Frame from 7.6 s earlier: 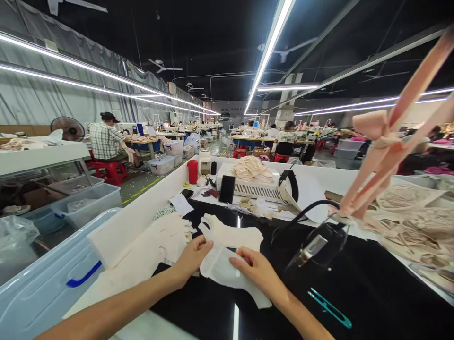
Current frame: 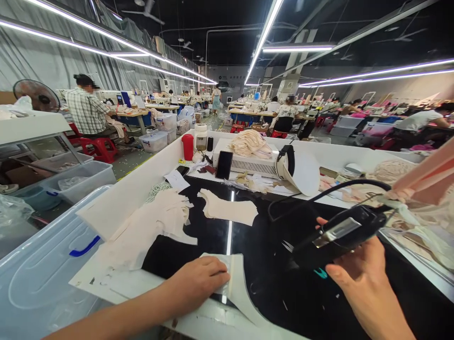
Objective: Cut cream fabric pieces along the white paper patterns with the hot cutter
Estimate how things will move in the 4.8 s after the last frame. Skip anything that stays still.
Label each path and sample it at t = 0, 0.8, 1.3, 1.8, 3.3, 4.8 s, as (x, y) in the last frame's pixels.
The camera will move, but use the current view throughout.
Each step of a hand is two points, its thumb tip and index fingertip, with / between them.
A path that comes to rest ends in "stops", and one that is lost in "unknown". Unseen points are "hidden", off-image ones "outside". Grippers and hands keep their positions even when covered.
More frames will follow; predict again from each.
black hot cutter: (334, 232) (292, 220) (286, 215) (287, 217) (284, 219) (282, 218)
cream fabric piece: (228, 279) (225, 282) (222, 283) stops
left hand: (213, 279)/(231, 281) (234, 276)/(236, 286) (239, 278)/(239, 287) (241, 279)/(242, 284) (233, 276)/(242, 277) (236, 276)/(242, 276)

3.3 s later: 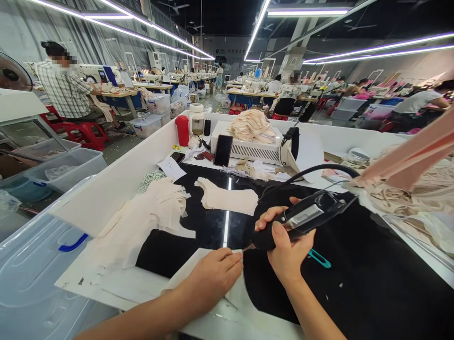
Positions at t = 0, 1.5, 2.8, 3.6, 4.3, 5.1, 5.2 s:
black hot cutter: (304, 218) (302, 217) (342, 245) (346, 253) (348, 264) (350, 272) (349, 270)
cream fabric piece: (219, 274) (218, 274) (207, 253) (204, 252) (205, 252) (210, 251) (210, 251)
left hand: (233, 266)/(242, 266) (236, 267)/(242, 265) (236, 282)/(243, 273) (246, 297)/(247, 282) (246, 294)/(248, 281) (235, 288)/(239, 277) (235, 289)/(239, 278)
right hand: (270, 219)/(291, 201) (268, 218)/(291, 201) (302, 240)/(327, 221) (293, 251)/(316, 227) (295, 259)/(317, 237) (302, 266)/(324, 239) (303, 265)/(323, 238)

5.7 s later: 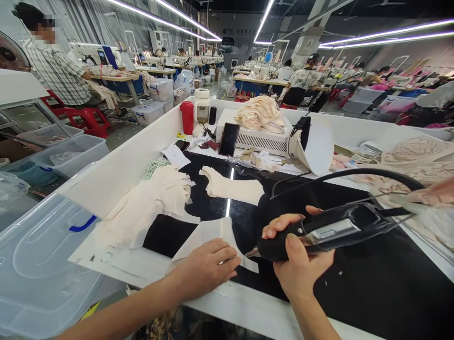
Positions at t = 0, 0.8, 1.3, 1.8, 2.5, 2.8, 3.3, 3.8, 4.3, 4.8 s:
black hot cutter: (328, 231) (339, 240) (332, 244) (345, 253) (339, 228) (329, 218) (303, 210) (297, 208) stops
cream fabric piece: (212, 237) (213, 236) (213, 235) (212, 236) (222, 237) (223, 245) (214, 252) (214, 254) stops
left hand: (237, 272)/(242, 261) (236, 272)/(241, 262) (238, 270)/(243, 259) (236, 269)/(241, 260) (212, 251)/(222, 248) (220, 266)/(226, 266) (230, 256)/(245, 239) (228, 258)/(239, 237) (227, 256)/(235, 241) (226, 257)/(235, 241)
right hand: (284, 227)/(308, 208) (293, 233)/(318, 215) (284, 241)/(306, 220) (302, 246)/(322, 222) (301, 223)/(327, 209) (295, 215)/(320, 200) (272, 210)/(289, 208) (265, 210)/(282, 206) stops

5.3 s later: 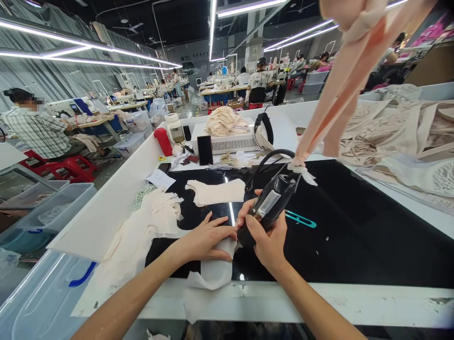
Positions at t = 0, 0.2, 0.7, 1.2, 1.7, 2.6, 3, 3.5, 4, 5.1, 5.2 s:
black hot cutter: (268, 206) (267, 211) (265, 212) (268, 207) (266, 202) (296, 222) (296, 215) (260, 186) (259, 188) (264, 194) (264, 194)
cream fabric piece: (216, 268) (216, 270) (218, 269) (227, 251) (223, 246) (223, 258) (222, 260) (226, 259) (225, 259) stops
left hand: (231, 264)/(240, 241) (232, 264)/(241, 238) (235, 263)/(244, 239) (234, 260)/(230, 261) (223, 263)/(230, 265) (223, 237)/(232, 236) (224, 238)/(230, 238) (225, 239)/(233, 239) (225, 238)/(233, 240) (225, 243)/(232, 243) (225, 243)/(232, 243)
right hand: (243, 213)/(256, 197) (242, 218)/(255, 198) (242, 219)/(252, 201) (244, 215)/(258, 198) (239, 215)/(252, 201) (263, 230)/(272, 211) (265, 223)/(273, 205) (240, 192)/(251, 180) (238, 193)/(249, 183) (242, 200)/(252, 189) (242, 200)/(252, 189)

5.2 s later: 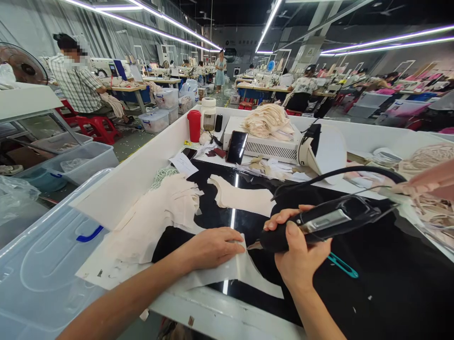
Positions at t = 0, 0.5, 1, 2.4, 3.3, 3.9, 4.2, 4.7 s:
black hot cutter: (321, 223) (334, 230) (360, 242) (323, 231) (359, 254) (372, 273) (371, 264) (344, 251)
cream fabric piece: (231, 267) (230, 268) (230, 267) (219, 249) (219, 249) (213, 248) (214, 249) (212, 252)
left hand: (237, 251)/(244, 254) (238, 256)/(243, 258) (241, 256)/(245, 253) (237, 267)/(248, 266) (237, 266)/(245, 264) (245, 279)/(252, 277) stops
right hand: (286, 219)/(302, 210) (291, 228)/(308, 216) (312, 235)/(329, 222) (286, 229)/(299, 220) (313, 247)/(327, 233) (321, 265)/(335, 249) (321, 256)/(335, 242) (299, 240)/(316, 231)

